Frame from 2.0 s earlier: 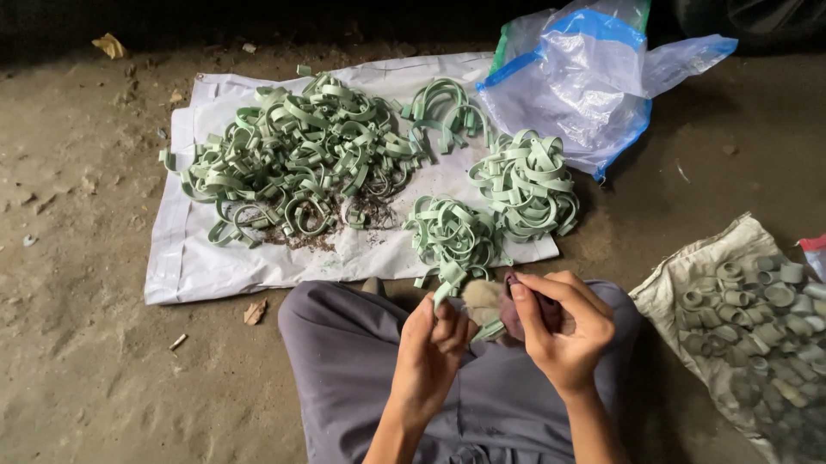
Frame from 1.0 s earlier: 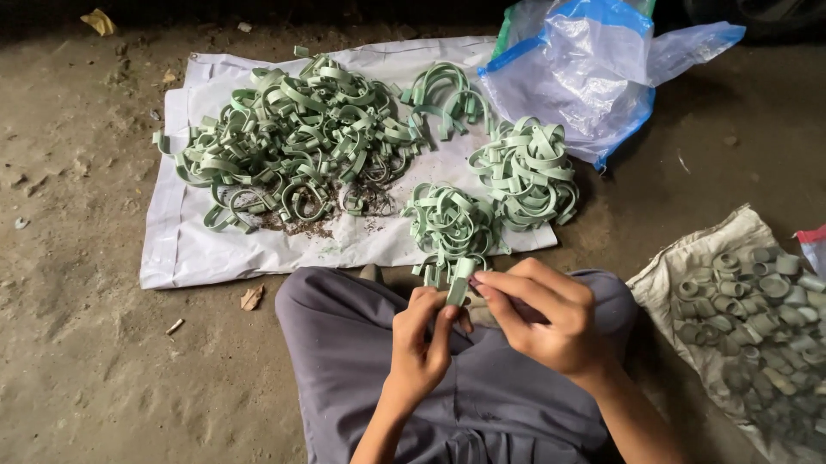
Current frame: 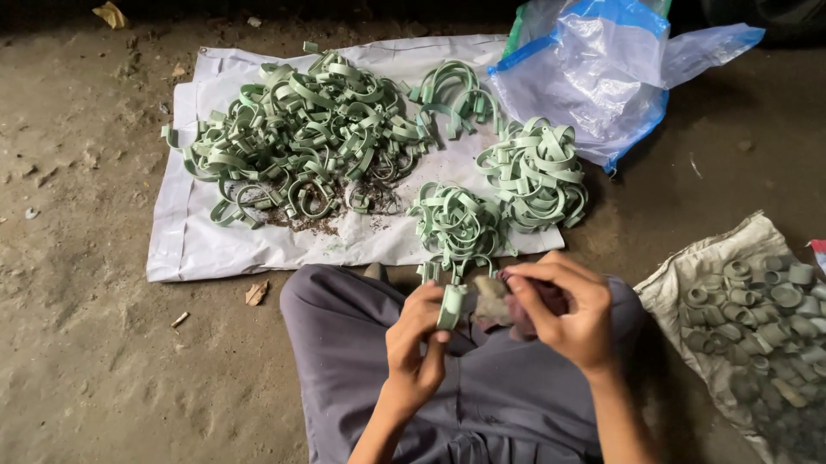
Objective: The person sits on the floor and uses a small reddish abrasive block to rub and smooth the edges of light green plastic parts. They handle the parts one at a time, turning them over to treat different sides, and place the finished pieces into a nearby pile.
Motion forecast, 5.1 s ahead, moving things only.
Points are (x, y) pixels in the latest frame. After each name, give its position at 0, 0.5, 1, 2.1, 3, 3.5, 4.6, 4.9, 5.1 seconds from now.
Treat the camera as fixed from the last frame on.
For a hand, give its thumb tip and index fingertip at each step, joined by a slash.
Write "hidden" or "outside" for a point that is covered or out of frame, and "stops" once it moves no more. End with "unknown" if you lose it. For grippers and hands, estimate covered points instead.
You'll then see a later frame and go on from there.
light green curved plastic clamp: (449, 307) (453, 319) (463, 319) (472, 284) (489, 278) (493, 280) (491, 280) (493, 279) (498, 278)
reddish and beige abrasive pad: (514, 307) (496, 323) (501, 317) (511, 299) (511, 321) (517, 329) (511, 310) (509, 314) (546, 293)
left hand: (443, 334)/(450, 324) (452, 320)/(470, 331) (468, 328)/(481, 337) (479, 324)/(483, 322) (466, 323)/(473, 319) (480, 326)/(483, 330) (479, 328)/(482, 317) (474, 325)/(481, 325) (485, 324)/(486, 324)
right hand: (514, 283)/(511, 274) (468, 311)/(462, 305) (473, 306)/(472, 298) (508, 273)/(504, 268) (483, 305)/(480, 302) (493, 315)/(487, 306) (506, 285)/(503, 269) (495, 302)/(491, 291) (514, 276)/(512, 268)

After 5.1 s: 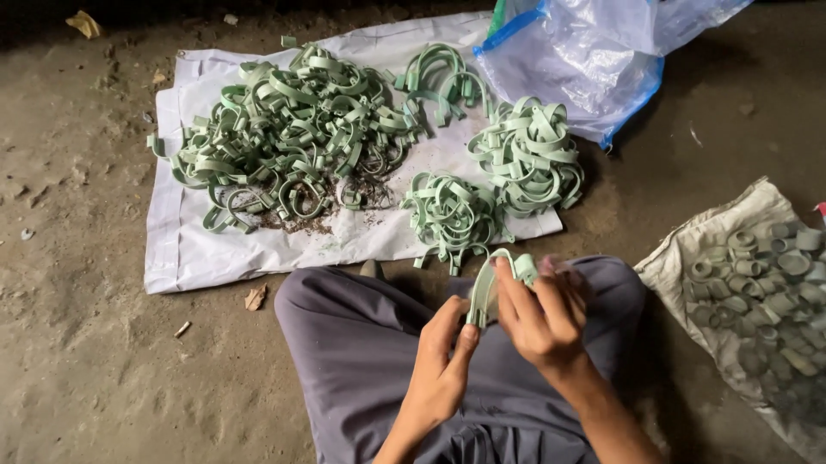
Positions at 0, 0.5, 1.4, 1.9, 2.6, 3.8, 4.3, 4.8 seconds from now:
light green curved plastic clamp: (487, 273) (482, 291) (469, 297) (459, 309) (440, 294) (440, 328) (413, 331) (416, 329)
reddish and beige abrasive pad: (536, 286) (520, 299) (521, 270) (484, 300) (477, 305) (508, 278) (498, 318) (491, 323)
left hand: (475, 323)/(478, 321) (465, 327)/(477, 350) (472, 309)/(483, 332) (465, 328)/(466, 356) (430, 327)/(442, 323) (428, 341)/(434, 347) (396, 329)/(401, 327) (404, 327)/(401, 319)
right hand: (502, 271)/(499, 263) (506, 276)/(495, 265) (478, 288)/(467, 284) (466, 291)/(474, 297) (448, 293)/(448, 289) (510, 237)/(509, 233) (476, 295)/(468, 288) (475, 303)/(471, 298)

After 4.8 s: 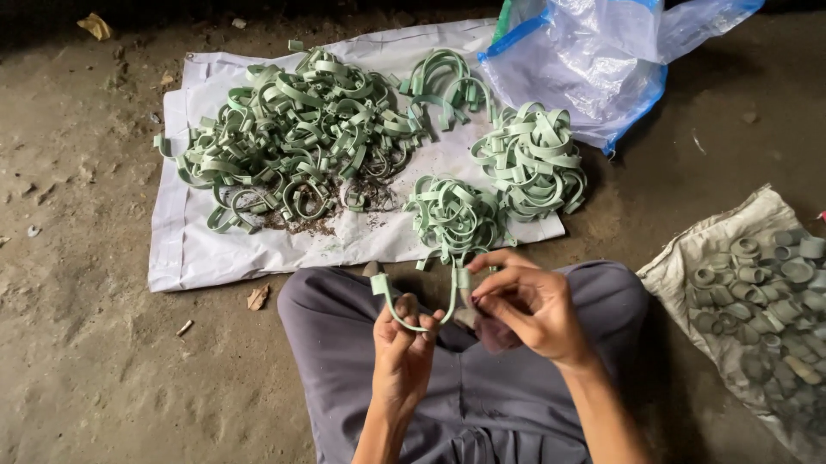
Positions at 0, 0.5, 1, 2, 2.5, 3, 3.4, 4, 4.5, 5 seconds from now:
light green curved plastic clamp: (419, 327) (442, 305) (451, 295) (447, 306) (412, 297) (428, 311) (432, 307) (468, 301) (468, 303) (458, 308)
reddish and beige abrasive pad: (494, 322) (486, 325) (495, 319) (503, 304) (497, 309) (486, 317) (479, 327) (495, 336) (490, 334) (492, 327)
left hand: (408, 325)/(405, 318) (459, 324)/(449, 290) (450, 310)/(453, 315) (436, 318)/(445, 331) (387, 306)/(400, 314) (394, 308)/(407, 292) (429, 315)/(420, 293) (449, 317)/(444, 285) (449, 324)/(453, 312) (440, 333)/(450, 339)
right hand: (479, 302)/(475, 297) (470, 292)/(465, 286) (471, 298)/(466, 291) (489, 271)/(488, 264) (509, 276)/(507, 274) (472, 319)/(475, 311) (453, 323)/(447, 321) (500, 301)/(500, 295) (492, 299)/(490, 292) (477, 307)/(474, 301)

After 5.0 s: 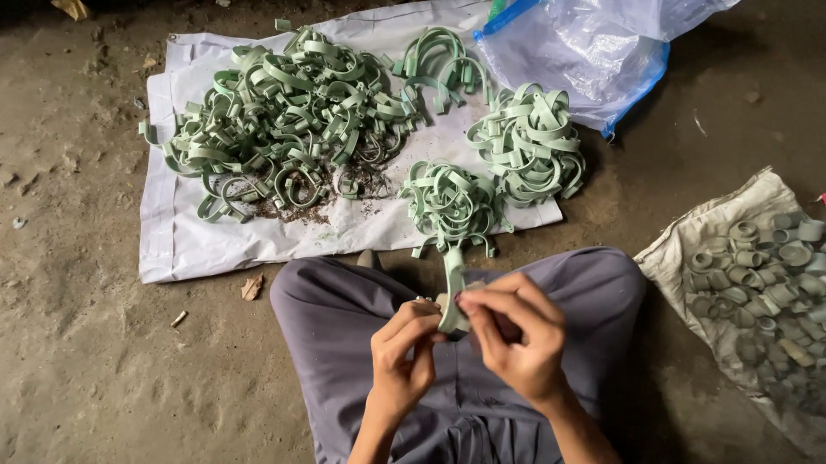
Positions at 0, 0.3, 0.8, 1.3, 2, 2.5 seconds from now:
light green curved plastic clamp: (453, 299) (457, 301) (446, 312) (402, 309) (415, 296) (469, 312)
reddish and beige abrasive pad: (488, 320) (490, 329) (499, 317) (492, 324) (495, 299) (501, 296)
left hand: (434, 325)/(445, 331) (438, 321)/(447, 331) (440, 344)/(449, 353) (416, 342)/(405, 339) (412, 322)/(424, 326) (460, 330)/(475, 285)
right hand: (472, 299)/(469, 293) (473, 321)/(465, 316) (498, 287)/(490, 278) (505, 304)/(502, 300) (504, 289)/(505, 268) (488, 326)/(465, 279)

